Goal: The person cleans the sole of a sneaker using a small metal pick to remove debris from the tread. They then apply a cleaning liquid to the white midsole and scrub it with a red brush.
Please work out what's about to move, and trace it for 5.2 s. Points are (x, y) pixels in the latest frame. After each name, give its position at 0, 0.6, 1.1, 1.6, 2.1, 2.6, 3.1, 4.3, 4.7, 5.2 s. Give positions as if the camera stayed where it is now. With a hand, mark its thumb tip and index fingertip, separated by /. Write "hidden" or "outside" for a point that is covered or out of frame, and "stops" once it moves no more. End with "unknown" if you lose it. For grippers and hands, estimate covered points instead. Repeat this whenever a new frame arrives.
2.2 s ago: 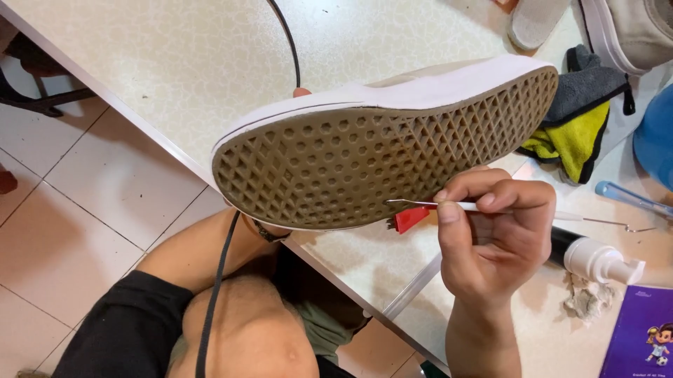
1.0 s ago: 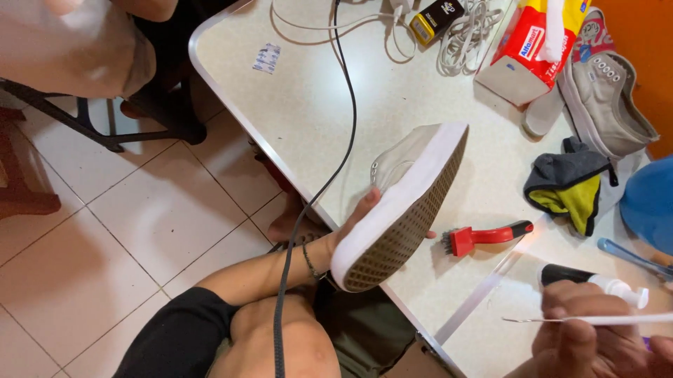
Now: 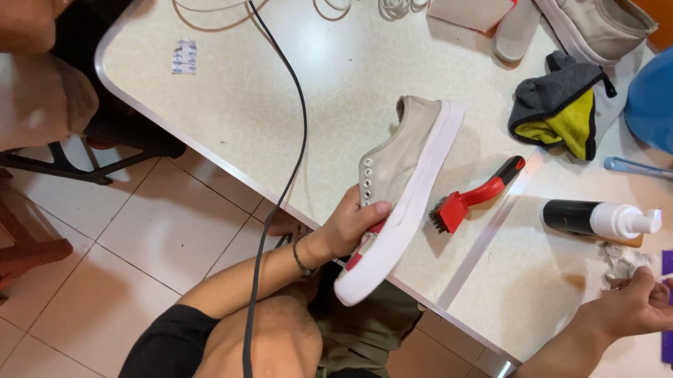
beige sneaker with red toe print and white midsole: (403, 194) (390, 190) (397, 184) (399, 185) (395, 184) (385, 167) (394, 172) stops
thin metal pick: (647, 280) (657, 287) (632, 286) (603, 284) (570, 282) (570, 282) (570, 282) (570, 282) (570, 282) (622, 301)
black and white foam pump bottle: (597, 218) (597, 218) (597, 218) (597, 218) (597, 218) (468, 284) (428, 271) (625, 179) (606, 181) (606, 181)
left hand: (391, 204)/(402, 209) (372, 190)/(394, 203) (380, 201)/(403, 190) (383, 200)/(397, 203) (384, 200)/(391, 208) (384, 195)/(374, 211) (388, 203)/(394, 205) (384, 207)/(393, 206) (380, 203)/(393, 192) (384, 205)/(390, 208)
right hand: (648, 268)/(652, 290) (647, 285)/outside (648, 279)/(665, 270) (627, 279)/(640, 265) (571, 229)/outside (465, 304)/(522, 283) (405, 278)/(419, 258) (619, 182)/(658, 166) (627, 223)/(672, 205) (581, 299)/(585, 297)

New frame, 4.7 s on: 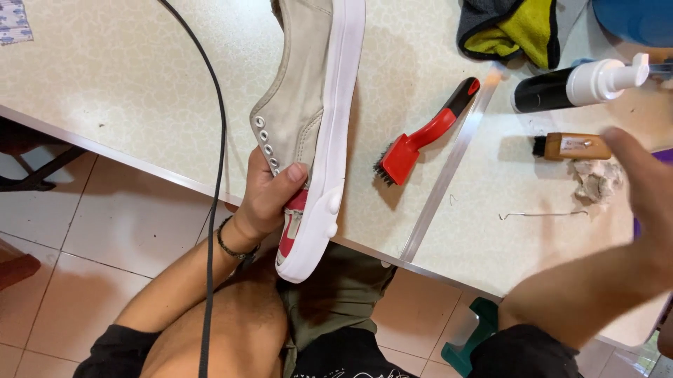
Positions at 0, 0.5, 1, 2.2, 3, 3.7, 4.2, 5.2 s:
beige sneaker with red toe print and white midsole: (310, 124) (315, 124) (309, 119) (342, 114) (344, 123) (358, 132) (356, 128) (351, 127)
thin metal pick: (544, 214) (589, 221) (583, 223) stops
red brush with black grip: (427, 133) (427, 133) (427, 133) (466, 156) (445, 157) (445, 170) (444, 168) (464, 151)
left hand: (303, 164)/(322, 147) (308, 166)/(322, 166) (305, 159)/(317, 162) (328, 141)/(340, 111) (327, 156)/(317, 167) (339, 166)/(342, 156) (335, 162)/(330, 165) (330, 157)/(315, 171)
right hand: (596, 134)/(645, 105) (549, 224)/(555, 219) (500, 160)/(508, 142) (412, 263)/(443, 174) (386, 262)/(427, 202) (376, 271)/(386, 231) (365, 265)/(398, 214) (365, 243)/(398, 194)

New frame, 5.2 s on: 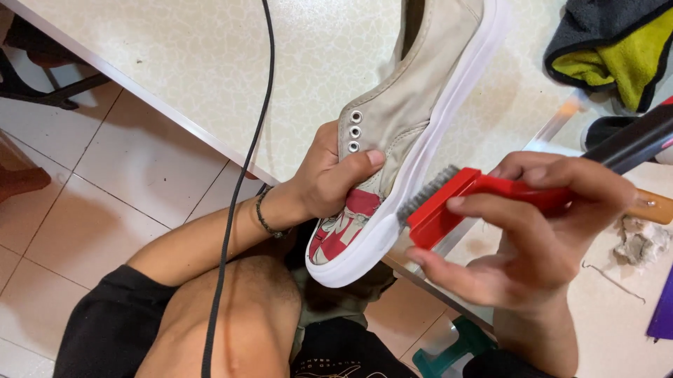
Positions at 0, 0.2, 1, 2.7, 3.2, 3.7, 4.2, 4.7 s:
red brush with black grip: (542, 192) (467, 260) (463, 264) (537, 198) (436, 289) (520, 206) (538, 192) (447, 281)
left hand: (377, 156)/(355, 166) (374, 153)/(348, 164) (371, 144)/(369, 133) (375, 153)/(388, 138) (373, 151)/(394, 112) (372, 152)/(391, 115) (368, 144)/(383, 121) (369, 148)/(387, 104)
right hand: (395, 261)/(447, 218) (399, 295)/(406, 282) (357, 312)/(379, 286) (383, 251)/(423, 219) (382, 291)/(354, 323) (388, 287)/(407, 256) (391, 259)/(433, 228) (393, 272)/(375, 292)

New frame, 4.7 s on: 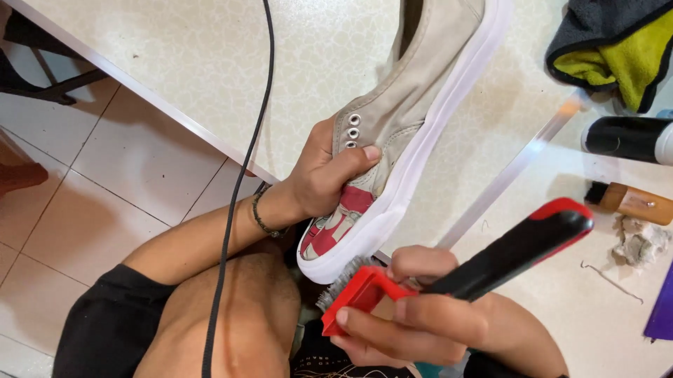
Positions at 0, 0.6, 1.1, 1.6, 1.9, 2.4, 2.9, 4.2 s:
red brush with black grip: (450, 281) (547, 192) (438, 286) (505, 201) (461, 244) (539, 178) (456, 252) (501, 205)
left hand: (373, 147)/(392, 102) (374, 145)/(391, 102) (370, 146)/(392, 103) (375, 149)/(397, 104) (375, 151)/(397, 114) (375, 147)/(395, 97) (375, 153)/(394, 131) (366, 135)/(382, 89)
right hand: (396, 271)/(377, 291) (395, 254)/(443, 219) (355, 319)/(357, 301) (402, 308)/(403, 259) (365, 302)/(348, 315) (406, 253)/(433, 212) (382, 310)/(390, 258) (393, 280)/(420, 234)

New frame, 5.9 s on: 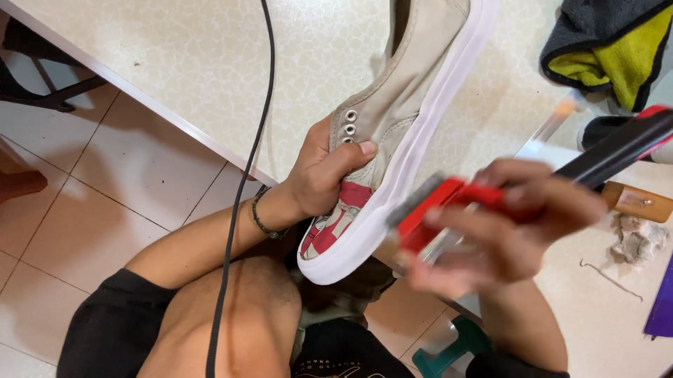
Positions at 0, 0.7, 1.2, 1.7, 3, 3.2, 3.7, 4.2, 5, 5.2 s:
beige sneaker with red toe print and white midsole: (400, 124) (396, 122) (395, 127) (396, 120) (473, 112) (476, 93) (492, 62) (482, 63) (485, 68) (489, 76)
red brush with black grip: (531, 194) (518, 206) (590, 128) (538, 167) (619, 150) (602, 135) (609, 141) (618, 135) (615, 144) (549, 192)
left hand: (369, 145)/(389, 98) (368, 145)/(388, 97) (366, 142)/(389, 94) (369, 138)/(384, 91) (436, 117)/(459, 92) (451, 92)/(460, 90) (458, 70)/(450, 74) (450, 75)/(420, 81) (452, 77)/(431, 86) (449, 87)/(433, 90)
right hand: (397, 274)/(427, 240) (378, 277)/(398, 256) (482, 172)/(534, 127) (435, 239)/(503, 192) (506, 234)/(609, 177) (464, 216)/(585, 150) (450, 197)/(514, 155) (443, 206)/(508, 160) (458, 178)/(522, 158) (413, 210)/(409, 216)

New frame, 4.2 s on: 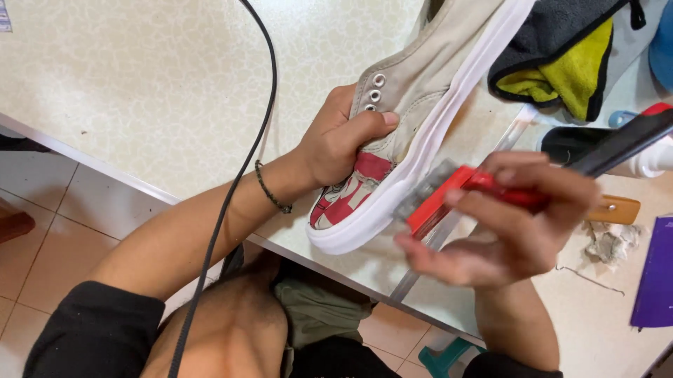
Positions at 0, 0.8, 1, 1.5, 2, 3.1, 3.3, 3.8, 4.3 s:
beige sneaker with red toe print and white midsole: (421, 105) (423, 112) (428, 118) (425, 113) (431, 122) (424, 116) (419, 116) (426, 117) (429, 123)
red brush with black grip: (542, 187) (544, 190) (494, 231) (542, 188) (466, 253) (447, 258) (547, 192) (479, 237) (468, 256)
left hand: (393, 118)/(364, 125) (393, 122)/(375, 130) (392, 131)/(378, 133) (388, 127)/(370, 133) (389, 136)/(379, 138) (387, 129)/(396, 117) (388, 126)/(373, 128) (388, 131)/(386, 131) (387, 137)/(390, 136)
right hand: (391, 256)/(443, 212) (405, 225)/(464, 201) (371, 252)/(363, 264) (396, 241)/(451, 206) (367, 281)/(407, 258) (353, 295)/(391, 266) (387, 244)/(449, 205) (364, 265)/(410, 230) (426, 259)/(364, 275)

